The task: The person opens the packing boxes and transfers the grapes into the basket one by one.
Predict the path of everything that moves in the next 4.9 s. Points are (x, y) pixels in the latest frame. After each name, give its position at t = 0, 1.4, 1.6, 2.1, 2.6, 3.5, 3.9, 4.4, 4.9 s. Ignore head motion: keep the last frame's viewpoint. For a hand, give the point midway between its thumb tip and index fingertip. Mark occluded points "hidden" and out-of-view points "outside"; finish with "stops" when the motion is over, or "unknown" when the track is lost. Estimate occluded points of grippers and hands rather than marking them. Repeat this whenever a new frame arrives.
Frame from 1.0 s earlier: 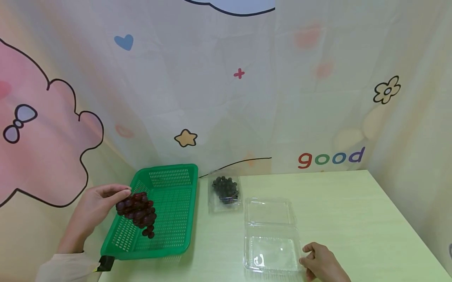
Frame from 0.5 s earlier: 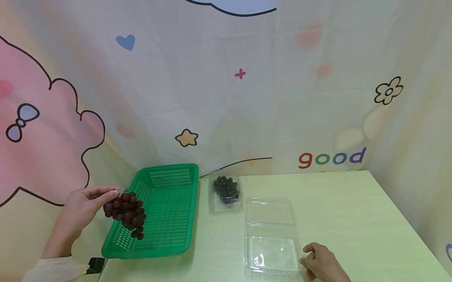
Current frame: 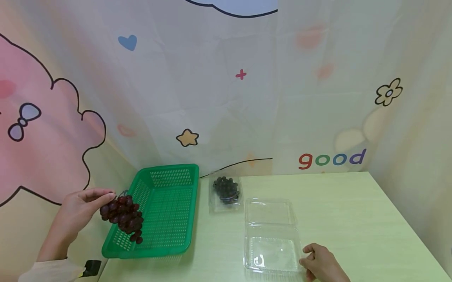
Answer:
bunch of dark red grapes: (124, 215) (129, 209) (130, 209) (133, 207) (137, 202) (140, 189) (144, 187) (146, 183) (148, 180)
left hand: (126, 191) (131, 185) (132, 185) (135, 182) (138, 178) (141, 169) (144, 166) (146, 164) (147, 162)

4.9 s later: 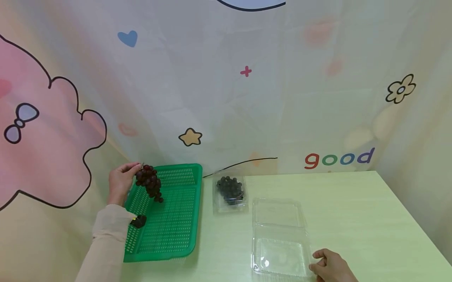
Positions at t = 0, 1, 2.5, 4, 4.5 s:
bunch of dark red grapes: (150, 181) (153, 179) (151, 193) (149, 210) (150, 212)
left hand: (149, 162) (152, 160) (151, 176) (150, 199) (151, 203)

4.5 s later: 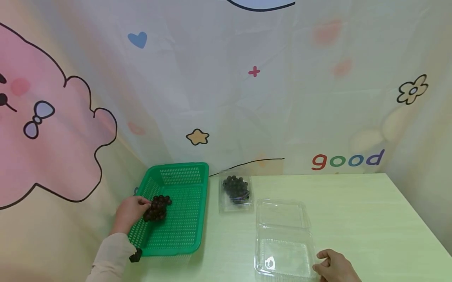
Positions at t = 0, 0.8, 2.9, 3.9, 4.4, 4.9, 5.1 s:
left hand: (158, 201) (153, 212) (152, 224) (152, 217) (154, 210) (157, 205) (158, 204)

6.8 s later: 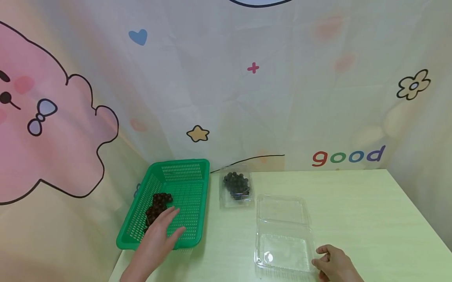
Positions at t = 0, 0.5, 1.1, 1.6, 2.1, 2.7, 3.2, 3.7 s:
empty open clear plastic clamshell box: (283, 235) (283, 235) (283, 235) (283, 235) (283, 235) (285, 235) (292, 231) (305, 226)
left hand: (189, 213) (197, 220) (204, 228) stops
right hand: (310, 250) (311, 251) (310, 251) (311, 251) (311, 251) (311, 250) (318, 247) (334, 242)

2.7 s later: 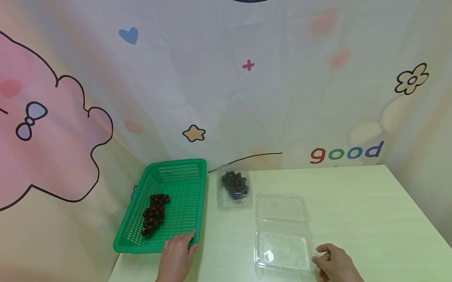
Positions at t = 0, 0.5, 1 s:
empty open clear plastic clamshell box: (284, 233) (291, 229) (304, 224)
right hand: (310, 248) (318, 245) (333, 239)

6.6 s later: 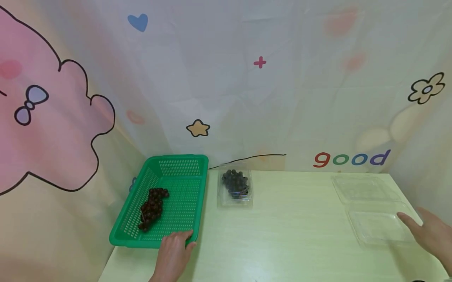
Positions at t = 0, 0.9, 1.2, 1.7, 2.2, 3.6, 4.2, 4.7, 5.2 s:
right hand: (399, 202) (370, 195) (362, 195) (345, 197) (331, 196) unknown

